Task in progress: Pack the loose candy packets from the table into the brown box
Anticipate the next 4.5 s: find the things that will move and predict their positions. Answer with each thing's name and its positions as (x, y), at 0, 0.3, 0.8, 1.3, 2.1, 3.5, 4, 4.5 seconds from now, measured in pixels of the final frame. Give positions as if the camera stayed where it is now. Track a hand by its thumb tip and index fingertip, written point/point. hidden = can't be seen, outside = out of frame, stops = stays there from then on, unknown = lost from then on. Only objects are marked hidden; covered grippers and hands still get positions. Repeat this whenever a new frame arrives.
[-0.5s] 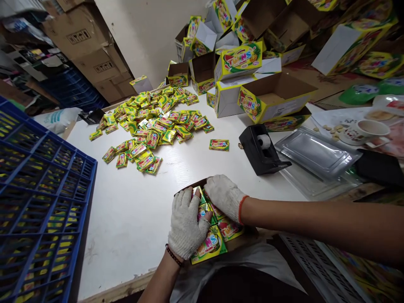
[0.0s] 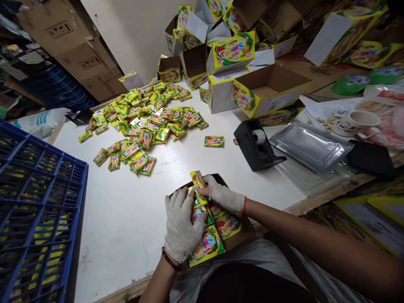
small stack of yellow-green candy packets: (199, 187) (204, 188) (213, 191) (208, 197) (206, 194) (207, 194) hidden hidden
left hand: (201, 210)/(195, 193) (199, 210)/(197, 192) (196, 208)/(196, 195) (196, 208)/(196, 195) (196, 209)/(196, 194) (196, 209)/(196, 195) (225, 204)/(225, 194) (227, 204)/(223, 192)

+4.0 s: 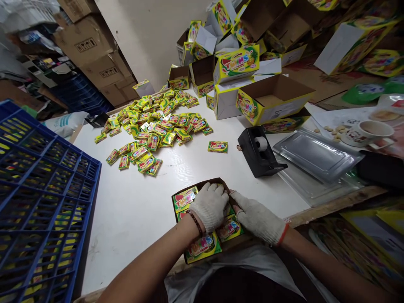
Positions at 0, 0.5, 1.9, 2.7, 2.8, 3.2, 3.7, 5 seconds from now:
yellow-green candy packet: (218, 146) (218, 146) (218, 146) (218, 146) (218, 146) (218, 146) (208, 152) (218, 220)
handful of yellow-green candy packets: (149, 165) (149, 165) (149, 165) (149, 165) (149, 165) (150, 166) (156, 174) (227, 231)
left hand: (225, 206)/(225, 198) (226, 207)/(223, 195) (209, 225)/(202, 200) (178, 219)/(173, 203) (168, 208)/(165, 195) (147, 167)/(148, 167) (153, 174)/(154, 173) (213, 251)/(208, 233)
right hand: (235, 207)/(225, 194) (238, 209)/(226, 191) (213, 212)/(208, 210) (197, 214)/(189, 201) unknown

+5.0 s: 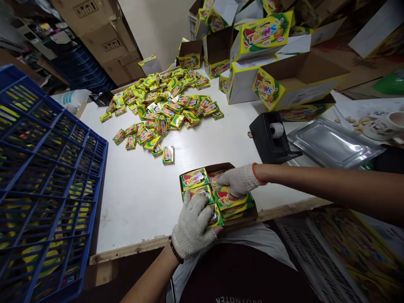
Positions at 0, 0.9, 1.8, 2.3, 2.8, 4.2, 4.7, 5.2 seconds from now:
yellow-green candy packet: (229, 198) hidden (232, 212) (233, 208) stops
yellow-green candy packet: (169, 155) (169, 155) (169, 155) (169, 155) (169, 155) hidden (216, 177) (213, 177)
left hand: (221, 225)/(216, 209) (219, 225)/(216, 209) (220, 226)/(217, 209) (220, 226)/(217, 210) (219, 230)/(217, 212) (215, 196)/(214, 185) stops

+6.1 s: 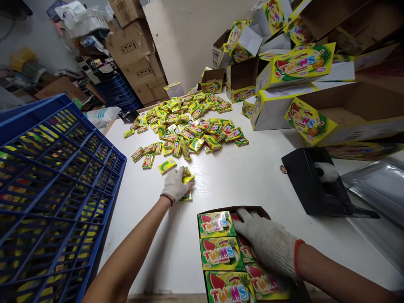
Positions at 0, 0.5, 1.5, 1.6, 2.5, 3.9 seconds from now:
handful of yellow-green candy packets: (187, 179) (216, 209) outside (281, 301) (274, 300) (274, 300)
left hand: (191, 180)/(184, 168) (207, 208)/(206, 185) (237, 272)/(242, 249) (235, 273)/(240, 248) (189, 202)/(176, 187) (189, 209)/(183, 200)
right hand: (260, 244)/(234, 227) (240, 203)/(232, 187) (271, 276)/(276, 277) (260, 277)/(257, 278) (274, 286)/(251, 266) (266, 251)/(249, 242)

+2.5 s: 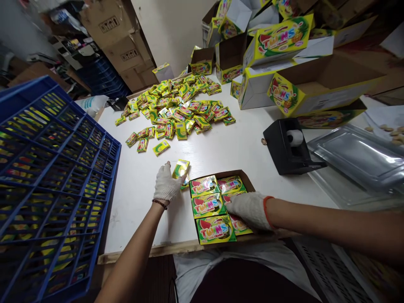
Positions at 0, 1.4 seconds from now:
left hand: (182, 174)/(171, 163) (182, 179)/(177, 173)
right hand: (249, 224)/(233, 215) (244, 200)/(232, 198)

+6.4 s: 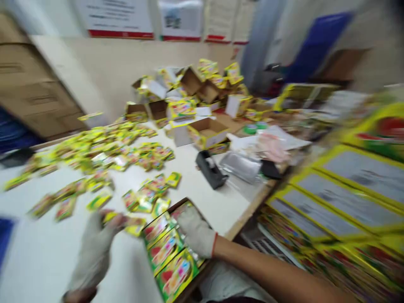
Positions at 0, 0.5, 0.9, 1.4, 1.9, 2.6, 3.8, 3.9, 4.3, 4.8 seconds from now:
small stack of yellow-green candy packets: hidden (156, 218) (173, 211) (193, 248) (197, 253) (202, 249) stops
yellow-green candy packet: hidden (124, 233) (124, 233) (124, 233) (131, 230) (141, 240) (183, 234) (187, 233) stops
yellow-green candy packet: hidden (124, 207) (124, 207) (124, 207) (124, 207) (124, 207) (127, 203) (127, 204) (156, 198) (176, 217)
right hand: (172, 237)/(170, 224) (167, 216)/(166, 202) (179, 217)/(169, 198) (199, 243)/(197, 249) (209, 253)/(204, 257) (188, 236)/(179, 230) (187, 222)/(181, 220) (188, 222)/(182, 221) (166, 200)/(159, 198) (179, 207)/(174, 207)

